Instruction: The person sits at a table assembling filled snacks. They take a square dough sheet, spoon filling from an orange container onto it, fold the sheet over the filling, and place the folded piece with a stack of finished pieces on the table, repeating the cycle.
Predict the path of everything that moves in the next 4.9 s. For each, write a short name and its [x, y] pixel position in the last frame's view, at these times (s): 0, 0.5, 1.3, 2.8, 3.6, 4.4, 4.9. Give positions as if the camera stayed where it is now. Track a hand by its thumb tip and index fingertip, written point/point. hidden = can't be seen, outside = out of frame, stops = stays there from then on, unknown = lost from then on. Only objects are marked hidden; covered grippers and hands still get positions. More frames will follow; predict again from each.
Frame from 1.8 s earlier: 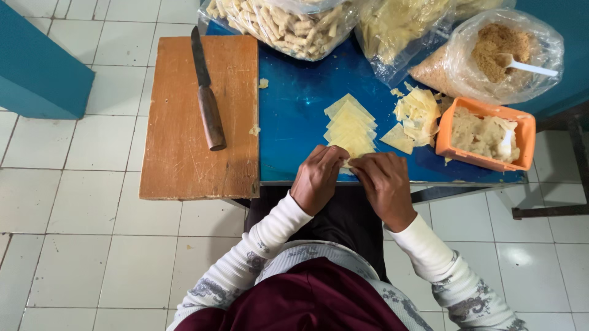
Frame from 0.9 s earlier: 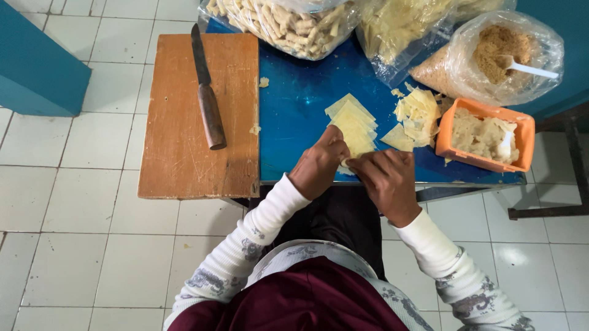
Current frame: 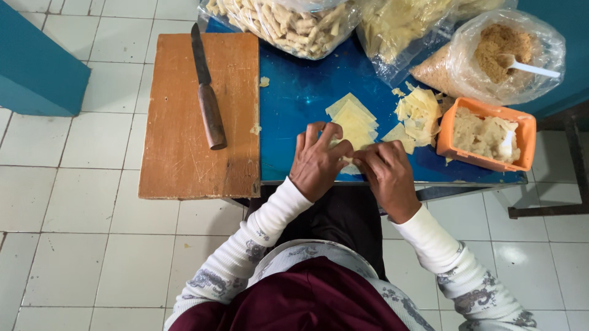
thin yellow dough sheet: [354, 150] [357, 147] [353, 137] [364, 164] [360, 168] [368, 174] [369, 177]
left hand: [347, 163]/[347, 155] [349, 150]/[347, 143] [351, 180]/[354, 155] [359, 167]/[359, 155] [362, 173]/[359, 162] [362, 179]/[363, 164] [362, 182]/[362, 167]
right hand: [355, 160]/[357, 153] [369, 158]/[362, 145] [360, 147]/[357, 122] [366, 172]/[371, 156] [368, 175]/[368, 169] [367, 185]/[374, 165] [365, 187]/[374, 170]

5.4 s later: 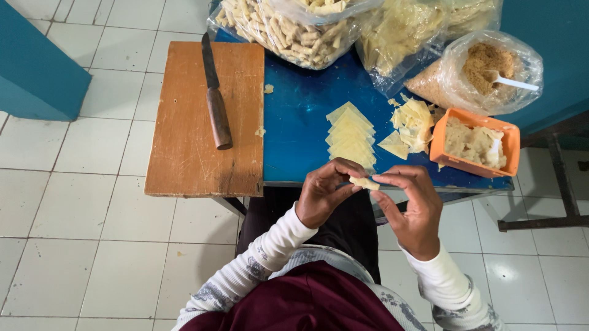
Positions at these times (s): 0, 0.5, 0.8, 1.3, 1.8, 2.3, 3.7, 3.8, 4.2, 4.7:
left hand: [359, 189]/[359, 177] [358, 193]/[363, 177] [361, 195]/[367, 178] [356, 197]/[368, 181] [360, 198]/[365, 182] [357, 189]/[355, 176] [360, 196]/[360, 186] [360, 198]/[359, 190] [359, 196]/[355, 183] [361, 198]/[346, 193]
right hand: [370, 191]/[379, 177] [364, 194]/[373, 183] [374, 193]/[376, 187] [366, 197]/[371, 187] [372, 190]/[377, 187] [375, 192]/[366, 181] [370, 197]/[386, 176] [367, 200]/[383, 177] [365, 197]/[371, 183] [367, 204]/[385, 183]

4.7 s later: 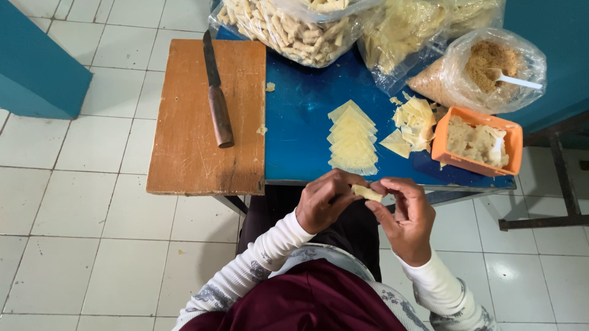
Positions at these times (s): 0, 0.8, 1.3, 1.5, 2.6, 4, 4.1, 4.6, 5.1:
white plastic spoon: [513, 81] [513, 81] [513, 81] [513, 81] [507, 82] [376, 154] [377, 159] stops
thin yellow dough sheet: [367, 193] [359, 74] hidden hidden hidden hidden hidden hidden hidden
left hand: [363, 197]/[348, 192] [340, 166]/[332, 162] [324, 152]/[324, 150] [335, 161]/[324, 153] [334, 165]/[334, 163] [335, 162]/[333, 146] [336, 161]/[334, 146] [343, 159]/[342, 144] [337, 160]/[338, 143]
right hand: [369, 203]/[387, 181] [374, 79]/[374, 60] [402, 118]/[395, 122] [425, 145]/[420, 129] [527, 89]/[525, 91] [397, 153]/[392, 150] [392, 159]/[389, 155] stops

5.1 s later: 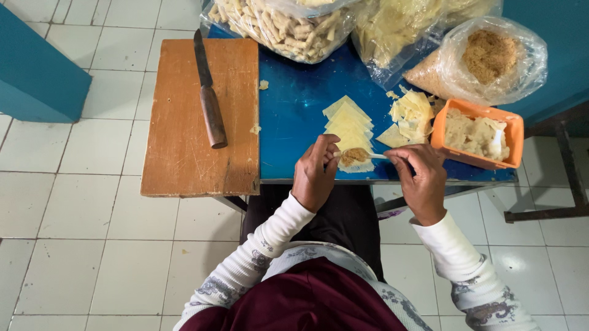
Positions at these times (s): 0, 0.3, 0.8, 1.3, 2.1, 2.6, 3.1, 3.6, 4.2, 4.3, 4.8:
white plastic spoon: [374, 155] [374, 156] [423, 131] [481, 74] [489, 84] stops
left hand: [336, 156]/[336, 140] [335, 158]/[335, 140] [338, 161]/[340, 142] [343, 169]/[343, 146] [343, 160]/[340, 146] [342, 160]/[343, 150] [337, 161]/[346, 148] [338, 159]/[343, 154] [345, 172]/[344, 157] [345, 163]/[344, 156] [347, 150]/[345, 149]
right hand: [391, 156]/[390, 153] [392, 156]/[391, 153] [446, 140]/[444, 132] [492, 69]/[488, 70] [370, 165]/[375, 163] [363, 167]/[366, 149] [369, 165]/[373, 155] [358, 171]/[360, 153] [357, 165]/[356, 152] [357, 161]/[355, 153] [358, 155]/[354, 152]

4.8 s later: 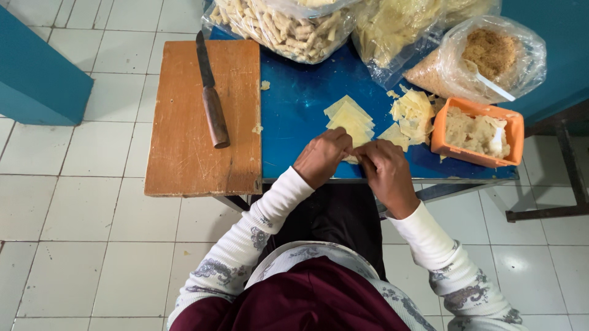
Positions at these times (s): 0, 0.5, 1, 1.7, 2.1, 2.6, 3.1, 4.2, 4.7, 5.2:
thin yellow dough sheet: [353, 152] [352, 154] [350, 152] [351, 153] [355, 152] [356, 154] [358, 152] [362, 138] [359, 147] hidden
left hand: [348, 150]/[346, 149] [349, 159]/[344, 157] [334, 152]/[344, 148] [342, 157]/[346, 151] [350, 163]/[351, 149] [355, 164]/[349, 157] [353, 158]/[350, 148] [370, 154]/[364, 125] [364, 158]/[355, 146] [338, 150]/[324, 134]
right hand: [359, 154]/[356, 152] [353, 159]/[356, 155] [356, 157]/[357, 152] [355, 159]/[357, 153] [363, 161]/[363, 155] [362, 163]/[363, 160] [376, 166]/[362, 153] [370, 146]/[378, 113] [372, 149]/[366, 127] outside

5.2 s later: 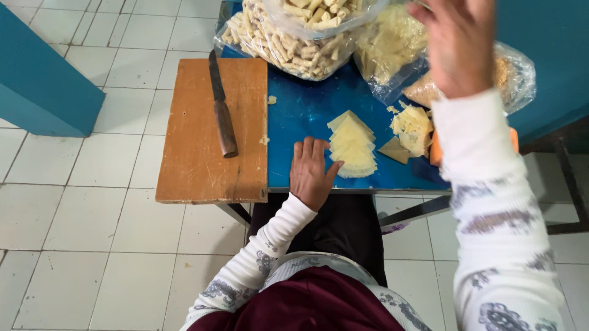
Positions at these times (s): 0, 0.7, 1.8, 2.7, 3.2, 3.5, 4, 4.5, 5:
white plastic spoon: [482, 98] [479, 95] [394, 149] [376, 167] [479, 107] [476, 97] [482, 101] stops
left hand: [340, 163]/[327, 147] [336, 161]/[335, 160] [333, 164]/[326, 154] [335, 164]/[332, 168] [342, 165]/[339, 159] [347, 171]/[342, 157] [339, 171]/[338, 157] [350, 169]/[344, 157] [352, 175]/[351, 165]
right hand: [457, 3]/[440, 8] [500, 105]/[499, 107] [420, 157]/[415, 152] [399, 172]/[399, 169] [506, 135]/[499, 137] [481, 99]/[482, 99] [373, 173]/[382, 167] [370, 175]/[367, 164] [367, 164]/[366, 161]

